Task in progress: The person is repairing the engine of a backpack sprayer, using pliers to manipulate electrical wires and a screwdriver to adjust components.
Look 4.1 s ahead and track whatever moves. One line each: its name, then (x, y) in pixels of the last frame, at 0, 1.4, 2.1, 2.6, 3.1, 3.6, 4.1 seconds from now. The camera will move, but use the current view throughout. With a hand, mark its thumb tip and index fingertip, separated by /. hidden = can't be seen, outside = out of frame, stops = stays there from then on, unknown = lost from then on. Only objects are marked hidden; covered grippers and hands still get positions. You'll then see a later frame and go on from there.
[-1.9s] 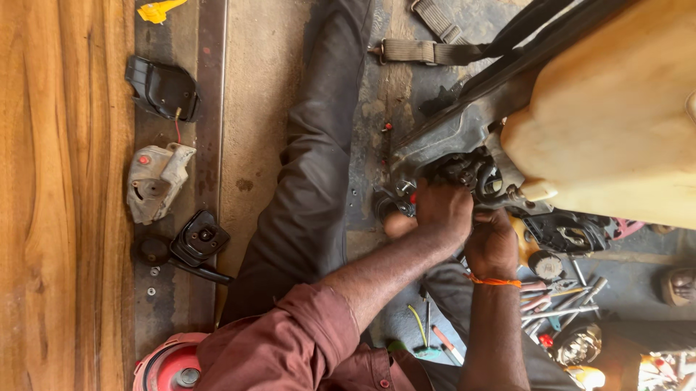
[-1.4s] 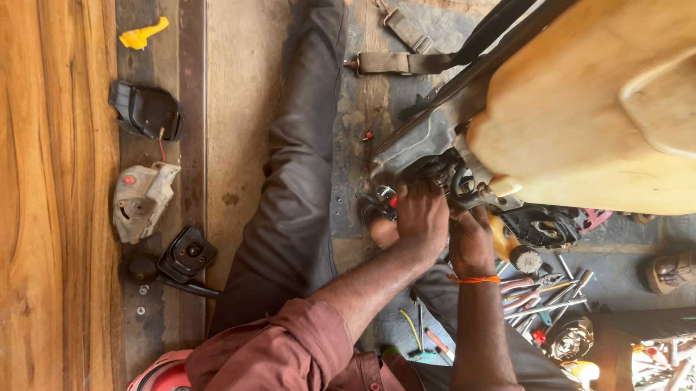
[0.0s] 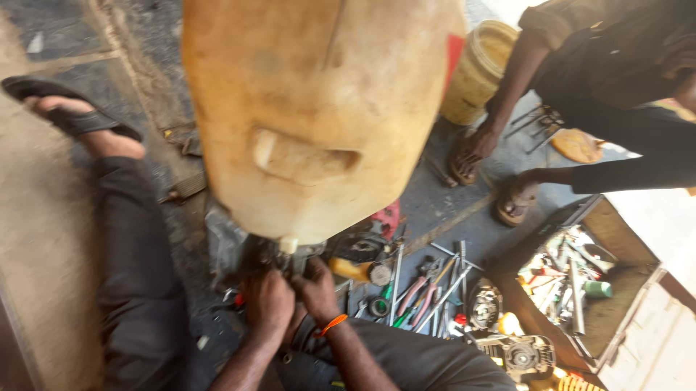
backpack sprayer with yellowish tank: (315, 152) (315, 152) (315, 152) (330, 182) stops
left hand: (284, 279)/(284, 280) (294, 269)/(290, 258) (294, 267)/(292, 263) (289, 268)/(292, 271) (292, 269)/(292, 269) (246, 234)/(243, 221) (259, 234)/(239, 217)
right hand: (294, 274)/(299, 263) (322, 264)/(330, 265) (331, 253)/(322, 255) (328, 250)/(316, 250) (307, 245)/(319, 243) (313, 247)/(318, 236) (315, 240)/(316, 239)

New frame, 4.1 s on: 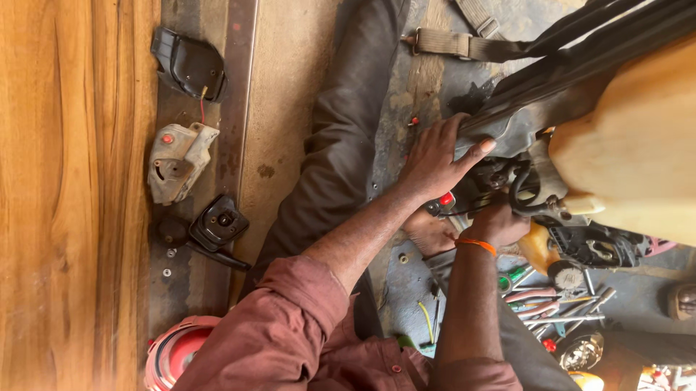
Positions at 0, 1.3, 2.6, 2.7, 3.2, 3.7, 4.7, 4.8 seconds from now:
backpack sprayer with yellowish tank: (604, 152) (626, 152) (597, 149) (594, 150) (602, 158) (641, 162) (627, 175) (627, 175)
left hand: (485, 152)/(458, 114) (521, 141)/(478, 103) (522, 145)/(483, 104) (521, 146)/(482, 106) (521, 147)/(483, 115) (479, 173)/(457, 135) (525, 250)/(494, 232) (533, 257)/(513, 223)
right hand: (502, 194)/(497, 191) (530, 215)/(510, 211) (510, 200)/(497, 187) (511, 196)/(500, 186) (505, 208)/(492, 191) (507, 267)/(498, 255) (546, 313)/(545, 326) (529, 308)/(538, 317)

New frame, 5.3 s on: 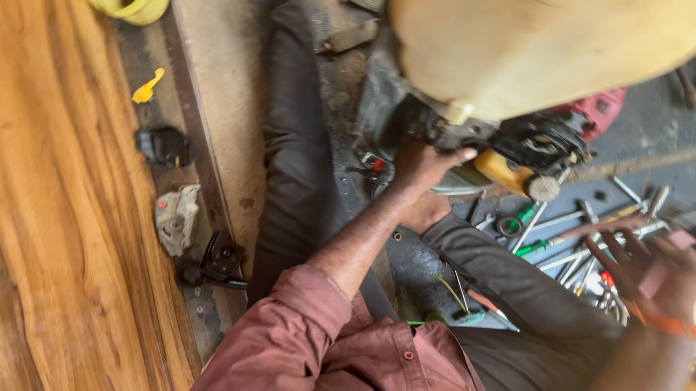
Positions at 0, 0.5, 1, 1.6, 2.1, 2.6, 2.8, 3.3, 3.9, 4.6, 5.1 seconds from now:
pink-handled pliers: (623, 225) (505, 207) (501, 173) (481, 183) (460, 170) (449, 167) (458, 171) (456, 173) (470, 172) (465, 165) (480, 163)
backpack sprayer with yellowish tank: (511, 65) (511, 65) (511, 65) (511, 65) (511, 65) (511, 65) (489, 52) (493, 45) (477, 47) (449, 59) (450, 60)
left hand: (476, 154)/(452, 122) (473, 162)/(460, 136) (467, 155)/(465, 140) (459, 151)/(452, 141) (456, 153)/(448, 126) (371, 85)/(365, 89) (396, 24)/(357, 16) (453, 39)/outside (457, 38)/outside (417, 49)/(382, 44) (420, 125)/(418, 125)
right hand: (662, 247)/(650, 252) (513, 234)/(501, 207) (499, 183)/(507, 181) (485, 206)/(485, 185) (460, 184)/(462, 165) (446, 176)/(465, 161) (451, 192)/(455, 166) (456, 184)/(455, 172) (468, 192)/(472, 190) (465, 183)/(468, 165) (474, 180)/(488, 158)

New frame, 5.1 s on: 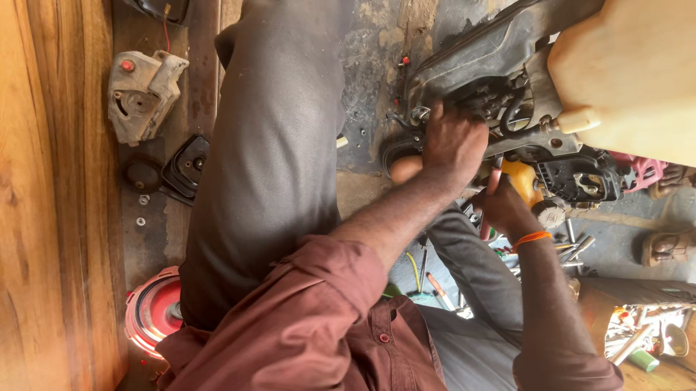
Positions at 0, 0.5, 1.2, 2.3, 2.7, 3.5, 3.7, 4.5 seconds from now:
pink-handled pliers: (492, 190) (477, 192) (477, 196) (480, 188) (493, 197) (457, 277) (459, 276) (465, 282)
backpack sprayer with yellowish tank: (598, 92) (598, 92) (581, 75) (567, 76) (607, 83) (650, 150) (634, 168) (634, 168)
left hand: (467, 130)/(464, 128) (462, 131)/(463, 130) (446, 117)/(428, 101) (492, 69)/(453, 29) (468, 96)/(436, 75) (491, 158)/(483, 62) (492, 159)/(487, 62) (471, 173)/(471, 174)
right hand: (473, 201)/(491, 185) (459, 205)/(460, 197) (461, 210)/(464, 194) (463, 204)/(473, 196) (486, 208)/(470, 210) (460, 296)/(437, 255) (462, 296)/(437, 256) (466, 307)/(443, 257)

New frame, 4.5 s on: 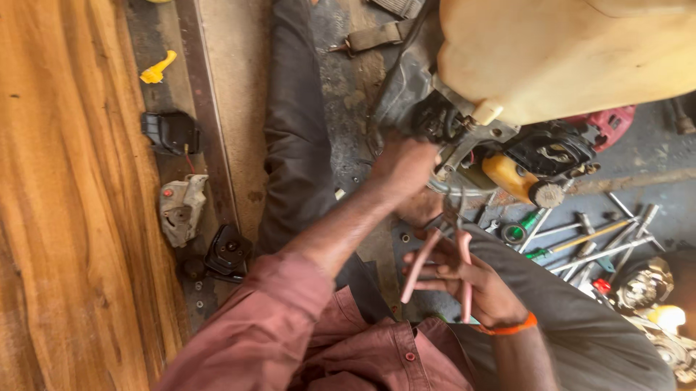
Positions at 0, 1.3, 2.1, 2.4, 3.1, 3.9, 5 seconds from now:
pink-handled pliers: (446, 250) (482, 186) (469, 180) (463, 179) (460, 181) (476, 194) (480, 166)
backpack sprayer with yellowish tank: (527, 76) (527, 76) (527, 76) (527, 76) (527, 76) (501, 84) (498, 83)
left hand: (428, 155)/(432, 155) (460, 158)/(449, 157) (440, 167)/(437, 172) (443, 171)/(438, 167) (461, 163)/(442, 167) (478, 162)/(474, 177) (439, 139)/(399, 89)
right hand: (446, 271)/(425, 235) (483, 192)/(486, 172) (473, 193)/(470, 158) (466, 194)/(460, 156) (472, 155)/(452, 151) (478, 171)/(456, 179) (462, 180)/(489, 183)

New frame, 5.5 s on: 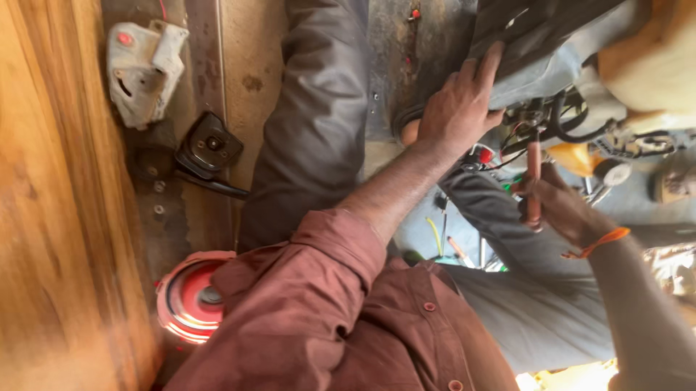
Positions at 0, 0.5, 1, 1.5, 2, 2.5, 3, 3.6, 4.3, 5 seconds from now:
pink-handled pliers: (534, 169) (531, 177) (518, 170) (514, 164) (507, 169) (507, 152) (509, 156) (524, 224) (593, 254) (569, 249)
backpack sprayer with yellowish tank: (625, 71) (631, 75) (628, 68) (621, 66) (634, 71) (634, 64) (611, 78) (611, 78) outside outside
left hand: (504, 118)/(499, 49) (502, 121)/(495, 50) (498, 116)/(483, 46) (493, 117)/(483, 49) (499, 119)/(487, 48) (486, 114)/(466, 84) (518, 126)/(494, 149) (532, 163)/(515, 149) (564, 154)/(532, 140) (561, 145)/(543, 117)
right hand: (525, 191)/(519, 175) (502, 193)/(519, 195) (497, 181)/(541, 176) (490, 168)/(503, 203) (484, 167)/(500, 173) (520, 151)/(506, 168) (531, 155)/(505, 160) (526, 233)/(513, 219) (599, 252)/(590, 243) (574, 248)/(564, 241)

